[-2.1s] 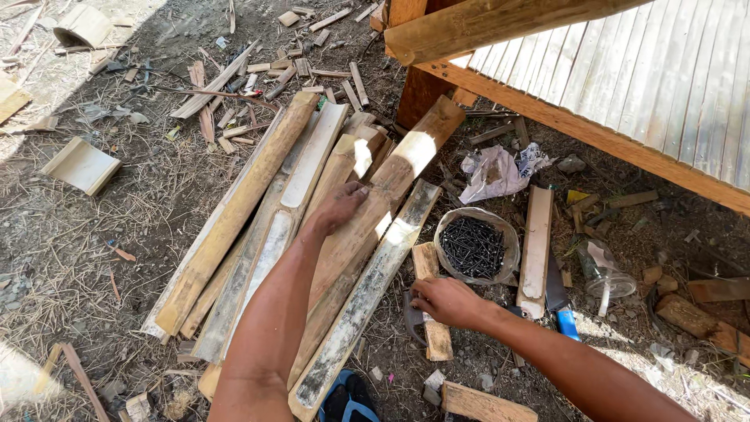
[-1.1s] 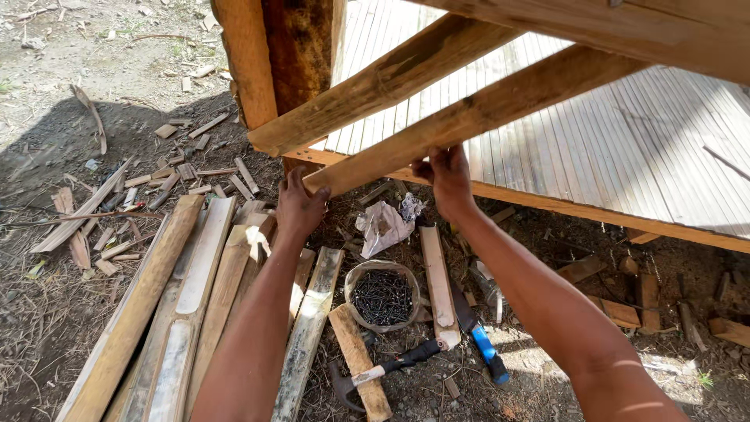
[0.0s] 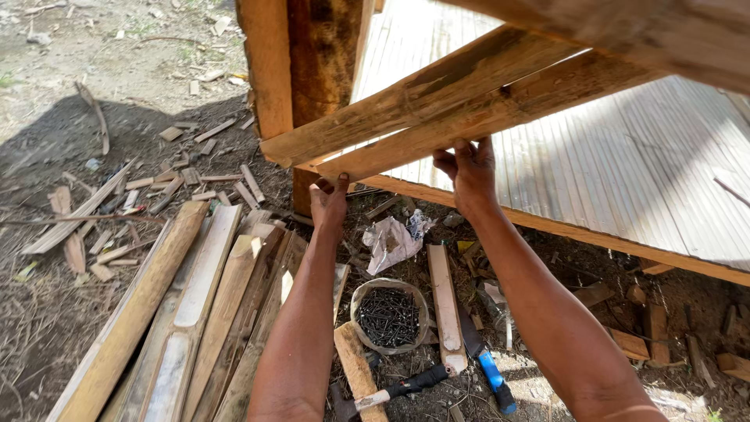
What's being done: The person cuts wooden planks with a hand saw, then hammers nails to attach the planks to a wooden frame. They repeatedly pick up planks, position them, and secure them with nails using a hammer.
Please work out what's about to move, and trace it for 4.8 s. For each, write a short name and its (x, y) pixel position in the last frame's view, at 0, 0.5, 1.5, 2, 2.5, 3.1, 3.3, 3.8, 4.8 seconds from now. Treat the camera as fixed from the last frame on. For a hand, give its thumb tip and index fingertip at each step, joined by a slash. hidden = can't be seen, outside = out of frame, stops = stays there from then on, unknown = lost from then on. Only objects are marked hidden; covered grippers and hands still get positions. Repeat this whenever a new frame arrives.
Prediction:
tan split bamboo slat: (486, 114) (424, 260) (422, 271) stops
tan split bamboo slat with dark specks: hidden hidden (305, 281) (487, 137) (468, 122) (469, 119) (467, 122) (453, 126) (449, 128)
left hand: (344, 177)/(330, 181) (215, 300)/(214, 298) (283, 281)/(289, 279) (360, 185)/(325, 156) (353, 166)/(311, 172) (359, 165)/(323, 169) (358, 166)/(323, 167) (357, 165)/(325, 166) (376, 322)/(376, 325)
right hand: (455, 146)/(460, 134) (399, 255)/(392, 258) (325, 346)/(314, 321) (444, 171)/(442, 162) (463, 137)/(464, 124) (457, 142)/(459, 150) (444, 141)/(447, 148) (437, 138)/(453, 134) (434, 144)/(445, 160)

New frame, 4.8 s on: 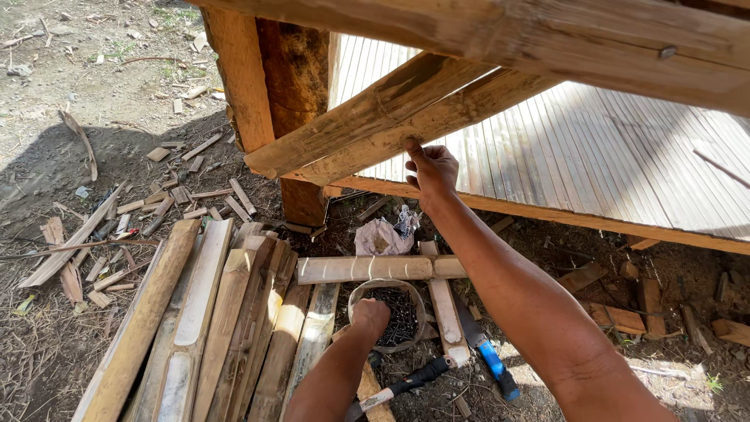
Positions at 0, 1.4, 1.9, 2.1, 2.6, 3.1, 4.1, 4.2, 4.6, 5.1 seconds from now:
tan split bamboo slat with dark specks: (422, 127) (448, 115) (410, 147) (412, 149) (384, 167) (432, 133) (365, 169) (367, 165) (378, 161) (363, 173)
claw hammer with black grip: (391, 392) (394, 393) (526, 270) (613, 195) (658, 182) (708, 167) hidden hidden hidden (705, 237)
left hand: (374, 322)/(374, 324) (469, 138)/(479, 145) (474, 140)/(484, 137) (470, 141)/(480, 130) (495, 132)/(488, 129) (538, 109)/(531, 105) (530, 83)/(526, 75) (529, 84)/(525, 75) (495, 128)/(494, 121) (509, 106)/(510, 105)
right hand: (409, 143)/(422, 158) (409, 415)/(399, 383) (531, 280)/(523, 266) (599, 213)/(604, 198) (585, 191)/(582, 199) (697, 174)/(701, 166) (629, 180)/(621, 187) (616, 174)/(608, 181) (615, 179)/(614, 192) (666, 179)/(679, 155)

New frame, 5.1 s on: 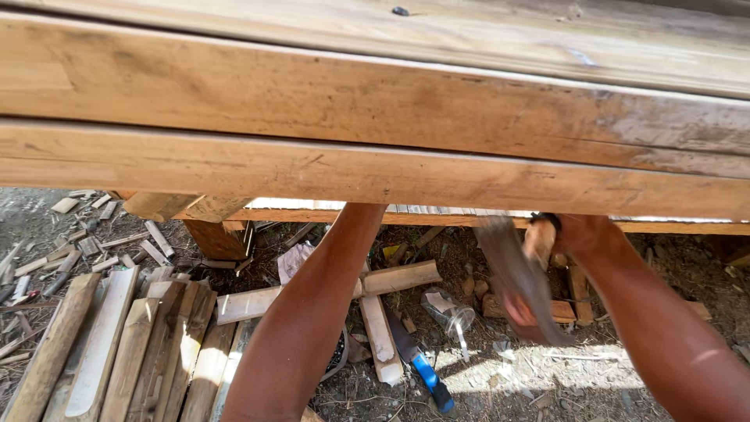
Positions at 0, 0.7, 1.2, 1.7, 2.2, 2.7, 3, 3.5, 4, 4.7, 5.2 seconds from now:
tan split bamboo slat with dark specks: (217, 207) (232, 196) (243, 182) (230, 195) (244, 188) (318, 143) stops
claw hammer with black grip: (540, 232) (544, 222) (546, 216) (522, 218) (454, 240) (393, 260) (369, 292) (342, 268) (264, 268) (255, 282) (242, 290)
small dark nail: hidden hidden hidden hidden hidden hidden hidden (237, 263) (216, 222) stops
left hand: (382, 118)/(386, 117) (314, 150)/(319, 150) (316, 147)/(322, 150) (308, 145)/(313, 141) (312, 150)/(321, 149) (315, 351)/(314, 352) (311, 348)/(309, 345) (241, 264)/(240, 259) (195, 239)/(209, 228) (216, 225)/(211, 223) (209, 227)/(197, 216)
right hand: (508, 178)/(521, 153) (520, 146)/(531, 130) (516, 138)/(523, 119) (505, 144)/(509, 121) (494, 172)/(495, 147) (396, 271)/(403, 261) (373, 300)/(380, 286) (339, 281)/(351, 282) (279, 277)/(274, 253) (251, 276)/(261, 255) (244, 282)/(256, 268)

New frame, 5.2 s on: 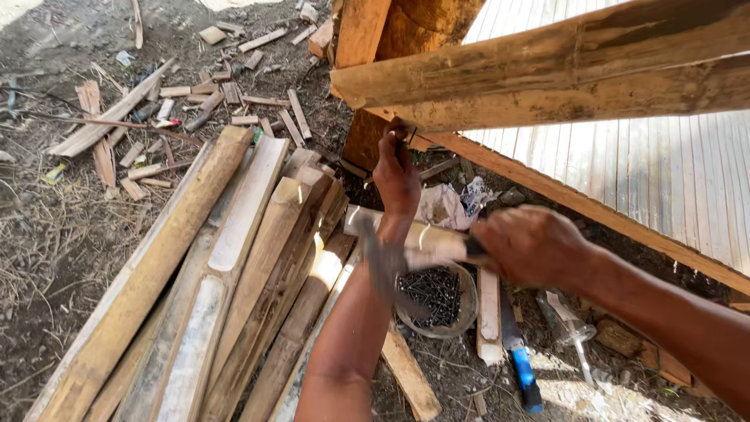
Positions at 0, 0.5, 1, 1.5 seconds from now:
claw hammer with black grip: (463, 246) (479, 184) (443, 315) (472, 194)
left hand: (403, 142)/(399, 125) (401, 163)/(390, 137) (364, 173)/(370, 164) (367, 207)/(374, 197)
right hand: (474, 240)/(487, 228) (484, 229)/(504, 229) (458, 259)/(465, 255) (467, 249)/(481, 236)

